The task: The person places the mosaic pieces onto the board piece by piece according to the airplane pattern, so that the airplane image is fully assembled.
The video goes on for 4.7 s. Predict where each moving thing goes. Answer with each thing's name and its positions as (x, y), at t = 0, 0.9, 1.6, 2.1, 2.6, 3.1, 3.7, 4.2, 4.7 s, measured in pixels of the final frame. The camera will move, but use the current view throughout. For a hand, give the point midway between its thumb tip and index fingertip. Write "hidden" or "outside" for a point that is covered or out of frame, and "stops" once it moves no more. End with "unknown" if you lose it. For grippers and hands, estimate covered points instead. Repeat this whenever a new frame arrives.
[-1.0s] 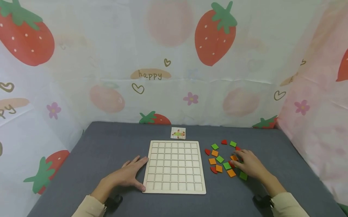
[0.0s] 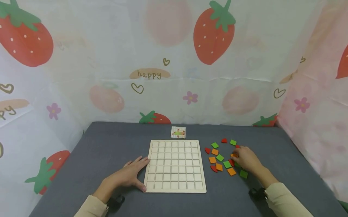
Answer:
orange square tile: (233, 156) (217, 153) (202, 157) (197, 160) (196, 162) stops
right hand: (226, 154) (208, 151) (195, 155) (191, 158) (190, 159) (190, 160) (191, 159) (201, 154) (212, 148)

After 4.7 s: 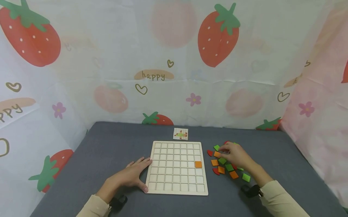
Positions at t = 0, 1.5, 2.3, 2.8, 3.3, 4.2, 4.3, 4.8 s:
red quarter-circle tile: hidden (241, 150) (241, 149) (233, 148) (222, 151) (208, 151) (207, 151) (201, 153)
right hand: (214, 151) (231, 147) (231, 148) (223, 148) (214, 149) (201, 150) (200, 150) (195, 152)

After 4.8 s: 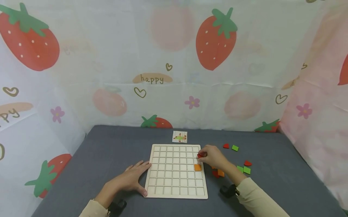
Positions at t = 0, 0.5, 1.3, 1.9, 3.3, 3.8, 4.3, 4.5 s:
right hand: (194, 154) (191, 157) (190, 158) (193, 154) (239, 154) (238, 158) stops

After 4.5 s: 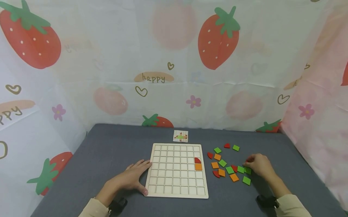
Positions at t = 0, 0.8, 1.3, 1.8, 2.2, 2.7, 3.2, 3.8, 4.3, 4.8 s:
red quarter-circle tile: (247, 162) (245, 161) (235, 161) (222, 163) (214, 165) (206, 167) (201, 170) (199, 172) stops
right hand: (238, 160) (235, 159) (224, 159) (213, 161) (205, 163) (198, 165) (194, 168) (192, 170) stops

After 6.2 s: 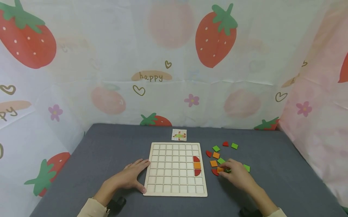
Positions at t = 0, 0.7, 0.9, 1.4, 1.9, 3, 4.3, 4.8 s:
orange square tile: (233, 175) (233, 175) (233, 175) (233, 175) (232, 176) (226, 171) (198, 163) (191, 164)
right hand: (213, 167) (224, 169) (226, 171) (225, 173) (224, 174) (218, 168) (192, 160) (185, 161)

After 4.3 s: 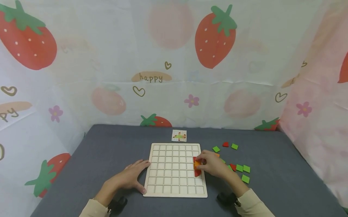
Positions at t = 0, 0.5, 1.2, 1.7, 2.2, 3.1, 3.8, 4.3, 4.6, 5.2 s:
orange square tile: (198, 163) (191, 164) stops
orange square tile: hidden hidden hidden hidden hidden (220, 170) (220, 171) (218, 169) (215, 169) (204, 168)
right hand: (192, 160) (185, 162) (184, 162) (193, 158) (205, 161) (212, 167) (212, 167) (210, 166) (207, 165) (197, 165)

